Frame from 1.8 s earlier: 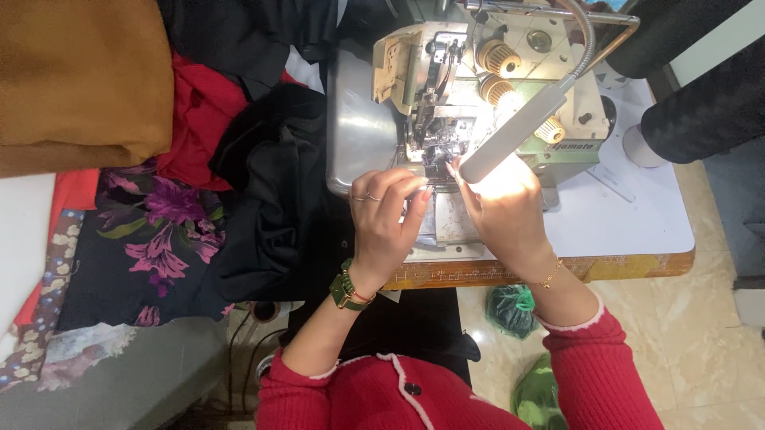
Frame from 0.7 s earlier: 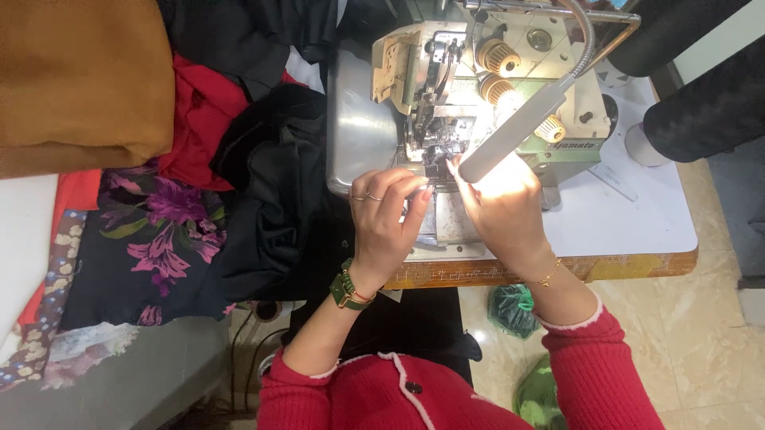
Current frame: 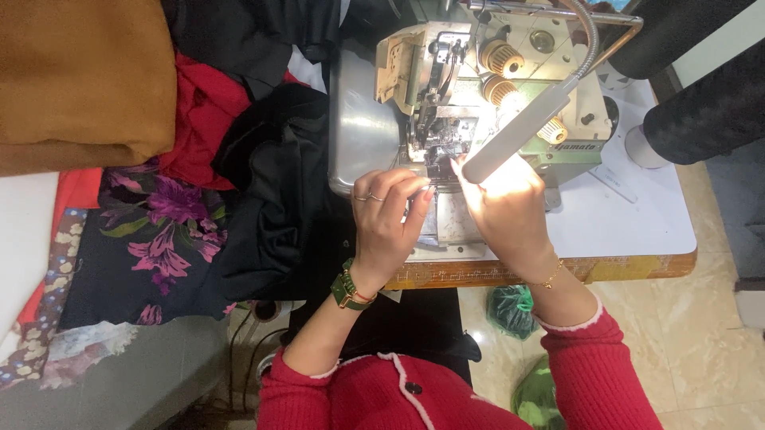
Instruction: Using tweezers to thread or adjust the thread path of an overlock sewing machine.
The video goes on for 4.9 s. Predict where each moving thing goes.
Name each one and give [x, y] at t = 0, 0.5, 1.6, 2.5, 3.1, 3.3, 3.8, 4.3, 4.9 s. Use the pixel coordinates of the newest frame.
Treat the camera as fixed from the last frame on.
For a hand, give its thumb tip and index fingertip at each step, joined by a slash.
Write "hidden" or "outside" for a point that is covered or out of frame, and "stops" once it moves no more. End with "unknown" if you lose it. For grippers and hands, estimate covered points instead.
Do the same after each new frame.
left hand: [429, 191]/[426, 184] [433, 168]/[430, 155] [430, 161]/[430, 165] [422, 167]/[427, 150] [423, 168]/[426, 151] [423, 168]/[426, 151] [401, 173]/[396, 154] stops
right hand: [457, 160]/[468, 179] [478, 196]/[481, 205] [474, 204]/[480, 210] [475, 176]/[483, 181] [473, 173]/[478, 175] stops

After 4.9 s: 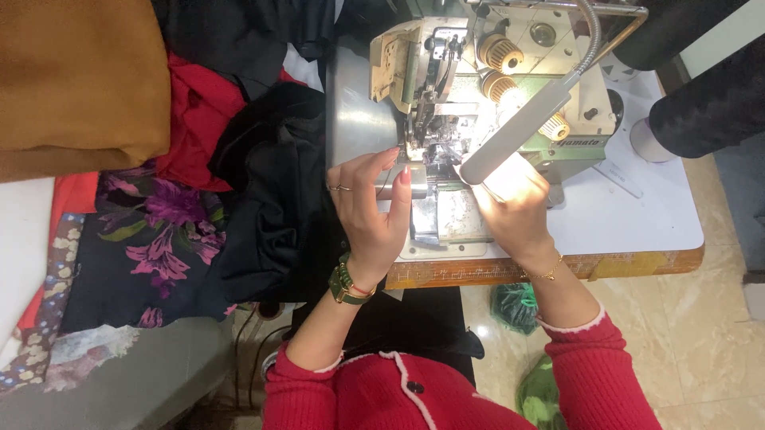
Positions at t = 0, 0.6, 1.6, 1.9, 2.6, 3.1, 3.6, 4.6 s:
curved metal tweezers: [480, 184] [487, 190] [490, 202] [490, 195] [483, 187] [487, 182] [489, 200] [490, 197]
left hand: [404, 172]/[396, 154] [416, 168]/[419, 156] [432, 158]/[430, 164] [428, 159]/[431, 152] [424, 160]/[427, 144] [422, 161]/[426, 145] [429, 160]/[429, 158] [430, 159]/[431, 155]
right hand: [470, 169]/[476, 173] [478, 176]/[484, 185] [480, 194]/[484, 202] [487, 183]/[490, 191] [474, 177]/[481, 181] [483, 170]/[488, 181] [485, 197]/[493, 206] [482, 188]/[491, 200]

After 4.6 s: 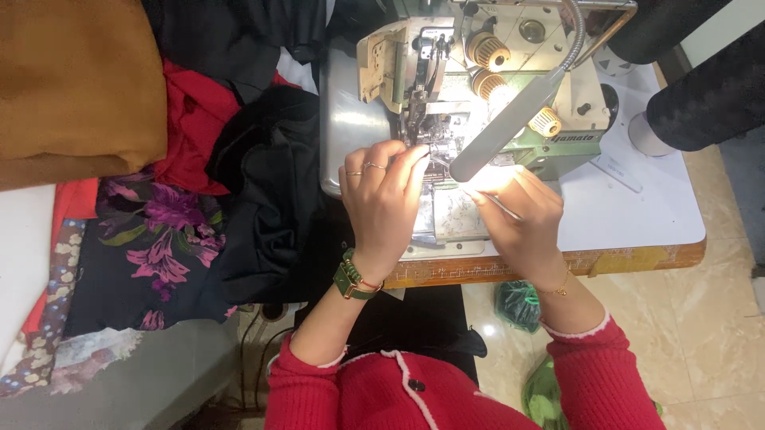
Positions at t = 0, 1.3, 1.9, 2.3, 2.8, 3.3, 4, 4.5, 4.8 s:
curved metal tweezers: [483, 195] [481, 178] [484, 193] [483, 193] [484, 179] [483, 179] hidden hidden hidden
right hand: [475, 186]/[484, 198] [484, 169]/[486, 187] [480, 188]/[487, 199] [477, 188]/[489, 199] [479, 171]/[488, 182] [480, 170]/[485, 188] [472, 163]/[483, 190] [466, 165]/[477, 189] [460, 166]/[470, 184]

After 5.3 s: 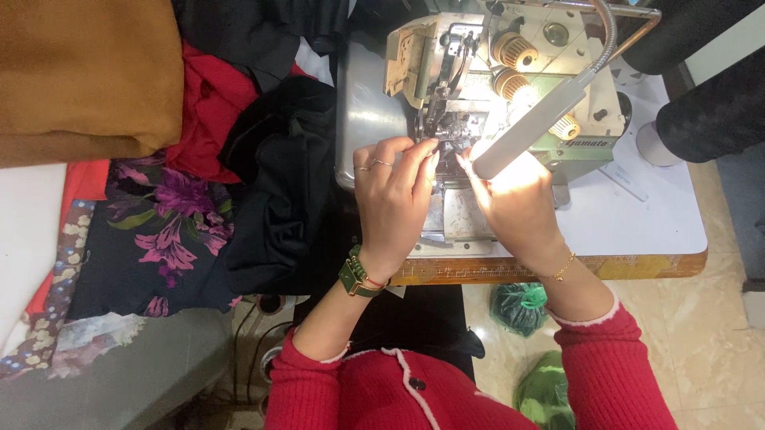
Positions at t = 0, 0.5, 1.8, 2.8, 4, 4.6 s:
curved metal tweezers: hidden hidden hidden [492, 195] [495, 180] [493, 178]
right hand: [467, 160]/[479, 170] [467, 156]/[479, 170] [470, 159]/[482, 174] [483, 187]/[496, 197] [492, 166]/[492, 181] [485, 161]/[493, 184]

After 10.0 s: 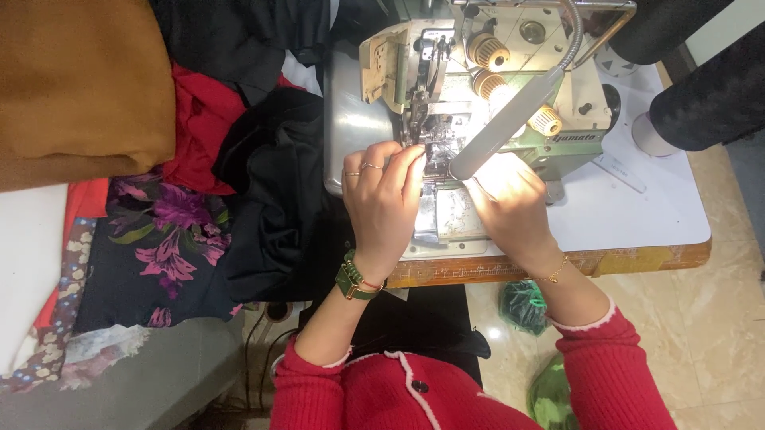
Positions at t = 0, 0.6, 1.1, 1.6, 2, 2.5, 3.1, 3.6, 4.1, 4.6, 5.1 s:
curved metal tweezers: [477, 180] [475, 175] [476, 174] [474, 178] [476, 180] [478, 180] [524, 221] [537, 236] [549, 236] [502, 204] [475, 199]
thin black thread: hidden hidden hidden hidden hidden hidden [446, 186] [445, 198] [454, 223] [441, 229] [442, 228]
left hand: [420, 158]/[420, 152] [419, 158]/[419, 152] [419, 158]/[419, 152] [419, 157]/[419, 151] [419, 157]/[421, 150] [419, 157]/[421, 151] [439, 188]/[433, 185] [450, 214]/[452, 207] [447, 234]/[449, 237] [419, 242]/[423, 246] [411, 246]/[418, 250]
right hand: [468, 174]/[477, 178] [480, 171]/[480, 182] [475, 167]/[478, 179] [464, 168]/[473, 169] [464, 169]/[471, 171] [465, 168]/[474, 172] [496, 212]/[505, 215] [526, 227]/[533, 233] [537, 227]/[546, 233] [486, 193]/[488, 190] [466, 190]/[474, 194]

